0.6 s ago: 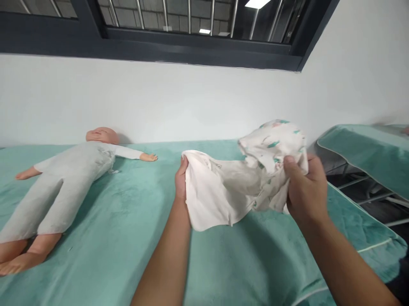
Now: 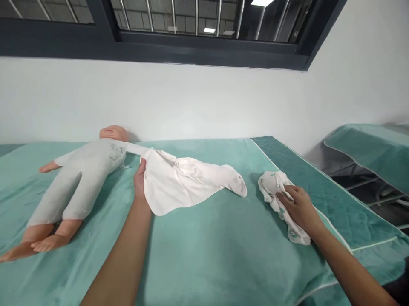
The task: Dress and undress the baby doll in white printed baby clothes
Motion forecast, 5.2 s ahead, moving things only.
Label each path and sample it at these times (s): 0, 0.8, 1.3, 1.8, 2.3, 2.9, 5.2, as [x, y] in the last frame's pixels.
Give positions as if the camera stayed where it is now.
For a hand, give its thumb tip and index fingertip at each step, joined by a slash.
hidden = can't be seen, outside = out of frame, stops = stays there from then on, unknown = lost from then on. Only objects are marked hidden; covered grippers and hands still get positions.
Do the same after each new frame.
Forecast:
plain white baby shirt: [187, 181] [188, 182] [173, 192] [180, 209] [194, 187] [193, 195] [191, 187]
white printed baby garment: [281, 202] [289, 212] stops
left hand: [148, 156]/[162, 154] [155, 159]/[161, 156] [147, 165]/[148, 162] [177, 191]/[176, 174] [133, 157]/[138, 146] [151, 168]/[143, 164] [179, 167]/[173, 163]
right hand: [281, 190]/[283, 189] [277, 187]/[283, 178] [188, 165]/[184, 160] [200, 156]/[183, 151] [254, 148]/[245, 149] [234, 160]/[227, 155] unknown

